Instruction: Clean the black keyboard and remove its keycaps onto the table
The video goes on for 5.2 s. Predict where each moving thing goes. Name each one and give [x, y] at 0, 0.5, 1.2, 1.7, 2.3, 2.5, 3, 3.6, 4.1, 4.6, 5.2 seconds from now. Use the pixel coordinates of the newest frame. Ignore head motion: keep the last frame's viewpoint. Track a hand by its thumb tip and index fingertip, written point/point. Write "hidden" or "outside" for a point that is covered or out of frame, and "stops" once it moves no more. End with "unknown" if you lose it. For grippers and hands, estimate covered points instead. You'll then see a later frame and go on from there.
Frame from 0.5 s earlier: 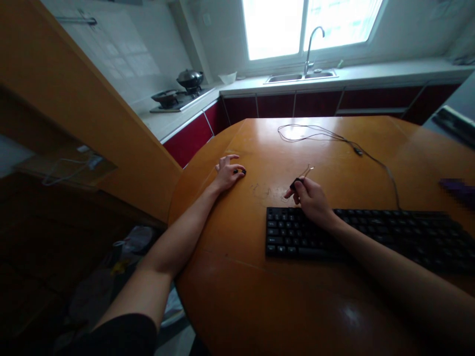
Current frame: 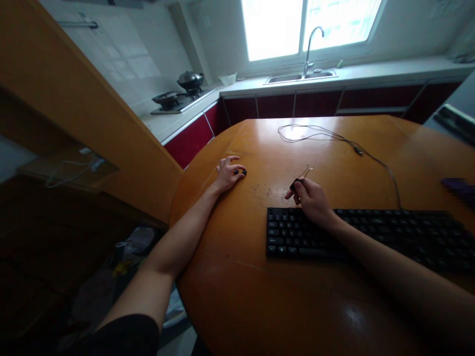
wire keycap puller with black grip: [296, 183] [296, 183] [296, 182] [296, 183] [295, 183] [295, 183] [295, 182] [293, 191] [291, 194] [295, 190] [296, 190]
left hand: [244, 175]/[245, 171] [243, 175]/[244, 171] [242, 175]/[244, 170] [236, 174]/[235, 165] [237, 175]/[234, 162] [237, 174]/[234, 162] [236, 174]/[233, 161] [266, 187]/[271, 183] [278, 185]/[281, 184] [291, 196]/[296, 195] [294, 211]/[297, 201]
right hand: [294, 180]/[293, 193] [294, 181]/[292, 194] [293, 181]/[292, 195] [293, 181]/[292, 195] [294, 181]/[292, 194] [293, 182]/[292, 195] [293, 182]/[292, 194] [292, 194]/[294, 202] [289, 198]/[292, 205] [291, 192]/[293, 202] [294, 189]/[296, 200]

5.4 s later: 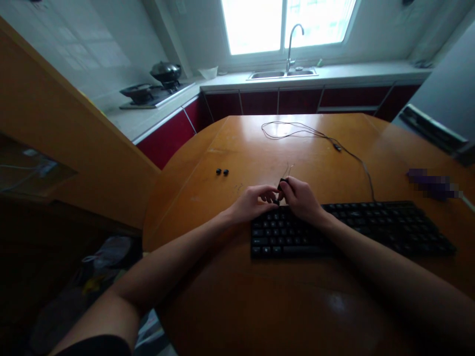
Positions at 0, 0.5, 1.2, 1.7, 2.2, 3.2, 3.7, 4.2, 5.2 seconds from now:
black keycap: [276, 202] [275, 195] [235, 173] [231, 173] stops
left hand: [277, 206]/[281, 194] [273, 197]/[280, 192] [236, 176]/[237, 172] [231, 175]/[233, 172] [231, 175]/[231, 171] [266, 192]/[271, 192] [264, 189]/[268, 192] [265, 190]/[268, 193] [268, 193]/[272, 194]
right hand: [281, 182]/[283, 193] [282, 182]/[283, 190] [282, 179]/[281, 190] [282, 180]/[281, 190] [282, 180]/[281, 191] [285, 180]/[285, 191] [282, 190]/[285, 198] [282, 193]/[284, 201] [281, 194]/[285, 202]

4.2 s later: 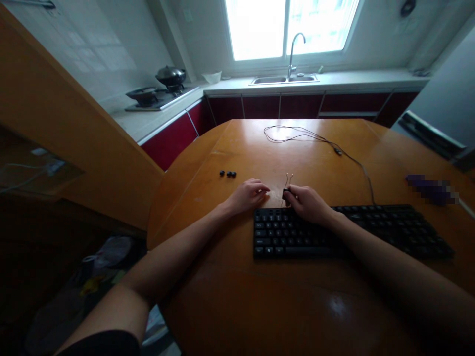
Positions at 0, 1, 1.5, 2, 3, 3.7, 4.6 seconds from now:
wire keycap puller with black grip: [286, 192] [285, 194] [293, 181] stops
black keycap: hidden hidden [286, 200] [278, 200] [240, 176] stops
left hand: [267, 192]/[270, 194] [270, 194]/[274, 195] [275, 198]/[278, 196] [277, 204]/[284, 197] [240, 177]/[241, 174] [237, 177]/[239, 174] [237, 177]/[239, 171]
right hand: [284, 195]/[286, 203] [283, 195]/[287, 203] [289, 179]/[291, 192] [284, 186]/[285, 192] [288, 181]/[290, 191] stops

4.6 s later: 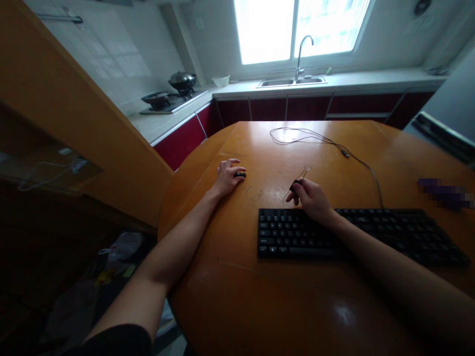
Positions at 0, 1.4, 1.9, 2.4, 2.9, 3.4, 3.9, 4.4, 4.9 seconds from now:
wire keycap puller with black grip: [295, 184] [298, 196] [313, 183] [302, 191] stops
black keycap: hidden hidden [302, 196] [291, 206] [282, 192] [251, 177] stops
left hand: [243, 177]/[245, 172] [275, 195]/[280, 195] [279, 194]/[282, 192] [287, 211]/[292, 206] [282, 198]/[280, 192] [251, 180]/[250, 175] [252, 179]/[251, 175] [252, 178]/[249, 175] [251, 177]/[248, 172]
right hand: [292, 183]/[294, 194] [297, 199]/[298, 206] [308, 181]/[307, 193] [298, 191]/[296, 200] stops

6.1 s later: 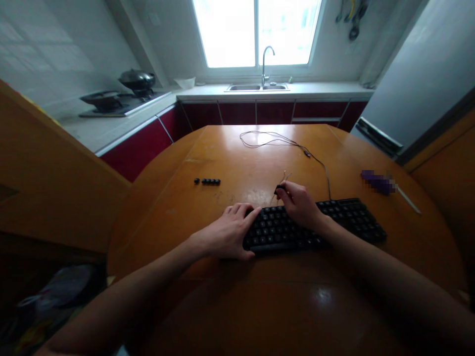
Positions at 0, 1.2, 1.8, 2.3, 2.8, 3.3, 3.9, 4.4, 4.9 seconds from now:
wire keycap puller with black grip: [280, 188] [262, 209] [270, 197] [270, 196] [273, 194] [273, 194] [273, 194] [273, 201] [268, 204]
black keyboard: [305, 227] [303, 244] stops
black keycap: hidden hidden [260, 213] [263, 214] [232, 181] [225, 182] stops
left hand: [253, 257]/[265, 210] [260, 230]/[264, 224] [258, 217]/[262, 209] [260, 216]/[268, 212] [232, 183]/[233, 179] [225, 185]/[227, 182] [224, 185]/[226, 180] [246, 196]/[250, 196] [252, 200]/[256, 202]
right hand: [278, 190]/[279, 198] [261, 212]/[263, 219] [267, 196]/[266, 207] [267, 196]/[268, 206] [271, 191]/[270, 202] [270, 191]/[269, 205] [270, 192]/[268, 205] [270, 203]/[271, 212] [267, 204]/[268, 213]

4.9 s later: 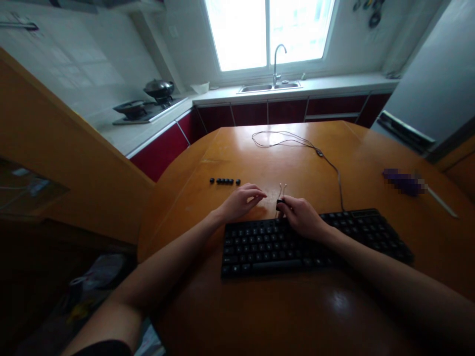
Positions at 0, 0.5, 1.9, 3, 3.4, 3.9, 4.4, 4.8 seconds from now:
wire keycap puller with black grip: [280, 203] [287, 192] [288, 192] [289, 192] [288, 193] [285, 204] [295, 193] [292, 194]
black keycap: hidden [278, 209] [242, 182] stops
left hand: [264, 198]/[268, 200] [277, 214]/[281, 208] [242, 184]/[243, 178] [244, 182]/[247, 178] [274, 206]/[278, 209] [273, 209]/[279, 211] [278, 211]/[279, 207] [279, 214]/[284, 209]
right hand: [279, 203]/[280, 212] [284, 192]/[284, 204] [285, 191]/[284, 202] [286, 190]/[284, 202] [285, 198]/[287, 206] [284, 208]/[286, 215] [291, 193]/[289, 203] [288, 194]/[288, 206]

